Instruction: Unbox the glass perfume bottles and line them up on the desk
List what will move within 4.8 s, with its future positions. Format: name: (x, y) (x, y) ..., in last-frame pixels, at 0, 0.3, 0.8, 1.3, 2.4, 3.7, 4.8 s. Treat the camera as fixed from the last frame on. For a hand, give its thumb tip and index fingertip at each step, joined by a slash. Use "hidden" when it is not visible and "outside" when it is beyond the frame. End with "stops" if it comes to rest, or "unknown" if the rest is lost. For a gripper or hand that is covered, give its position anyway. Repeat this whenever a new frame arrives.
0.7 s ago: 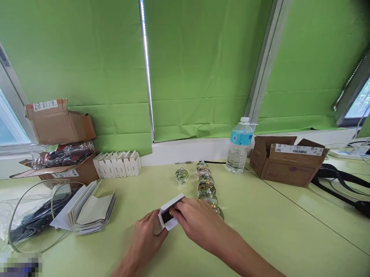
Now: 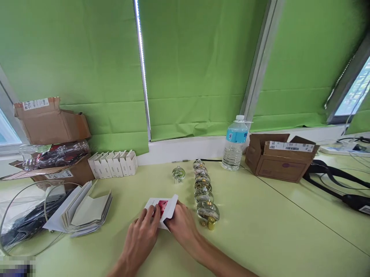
white perfume box with red picture: (161, 209) (161, 210) (160, 209) (160, 206) (150, 202) (135, 196) (135, 196)
round glass perfume bottle: hidden hidden hidden hidden (163, 206) (171, 221) (172, 221)
left hand: (149, 223)/(159, 208) (149, 223)/(160, 209) (149, 222)/(159, 208) (146, 218)/(156, 204) (152, 213)/(157, 199) (170, 225)/(171, 219) (169, 223)/(170, 215)
right hand: (167, 216)/(164, 216) (168, 215)/(161, 213) (166, 215)/(163, 217) (165, 212)/(165, 215) (168, 205)/(170, 208) (168, 209)/(183, 217) (181, 209)/(183, 216)

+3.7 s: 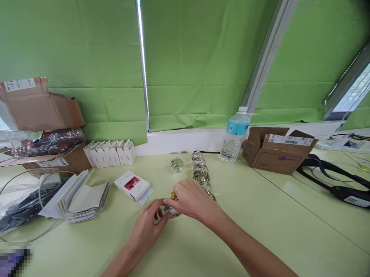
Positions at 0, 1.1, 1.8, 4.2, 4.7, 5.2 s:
round glass perfume bottle: (170, 209) (174, 209) (178, 198) (178, 173) stops
gold perfume cap: (174, 196) (176, 196) (196, 172) hidden hidden hidden
left hand: (169, 212)/(170, 207) (168, 211)/(169, 203) (166, 202)/(169, 195) (171, 185)/(173, 180) (170, 184)/(171, 182) (164, 174)/(165, 172)
right hand: (168, 198)/(182, 205) (180, 198)/(182, 204) (195, 173)/(195, 179) (179, 184)/(176, 181) (180, 181)/(177, 179) (173, 181)/(173, 181)

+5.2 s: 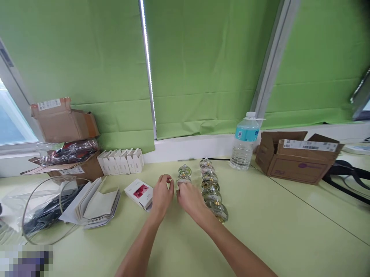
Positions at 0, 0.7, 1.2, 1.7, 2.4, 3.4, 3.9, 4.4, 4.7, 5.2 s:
white perfume box with red picture: (139, 192) (149, 195) (152, 189) (158, 192) (169, 197) (156, 207) stops
white paper box liner: hidden hidden hidden hidden (171, 181) (182, 183) (175, 208) (154, 187) (152, 182) (114, 184)
left hand: (171, 182)/(172, 180) (144, 189)/(144, 185) (144, 185)/(148, 185) unknown
right hand: (181, 190)/(181, 190) (164, 209)/(159, 203) (161, 195)/(157, 188) (164, 190)/(159, 181) (181, 181)/(179, 184) (188, 169)/(185, 173) (182, 173)/(177, 169) (171, 189)/(168, 193) (172, 188)/(169, 186) (168, 189)/(165, 189)

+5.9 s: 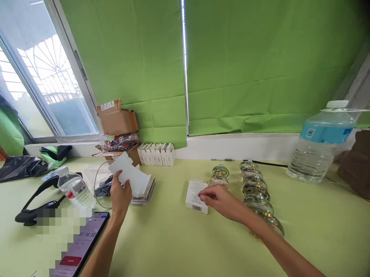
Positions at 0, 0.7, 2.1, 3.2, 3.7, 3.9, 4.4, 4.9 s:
white perfume box with red picture: (197, 196) (197, 196) (197, 196) (195, 198) (183, 194) (179, 191) (180, 168) (175, 156)
white paper box liner: (131, 174) (138, 179) (143, 184) stops
left hand: (129, 181)/(122, 171) (135, 184)/(134, 174) (154, 194)/(151, 190) (188, 210)/(184, 195) (181, 203)/(177, 196) (180, 202)/(175, 198) (184, 177)/(176, 174) (180, 163)/(174, 162)
right hand: (201, 197)/(202, 205) (202, 200)/(205, 210) (203, 197)/(202, 204) (200, 203)/(204, 208) (196, 206)/(197, 203) (197, 207)/(198, 210) (198, 209)/(196, 211) (198, 208)/(195, 210)

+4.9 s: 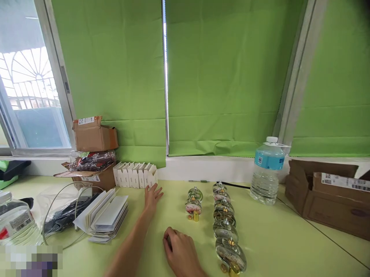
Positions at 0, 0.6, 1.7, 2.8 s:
left hand: (157, 185)/(151, 183) (155, 184)/(156, 184) (155, 191)/(158, 191) (154, 225)/(157, 235)
right hand: (169, 239)/(166, 242) (168, 239)/(164, 242) (166, 236)/(168, 242) (169, 242)/(178, 261)

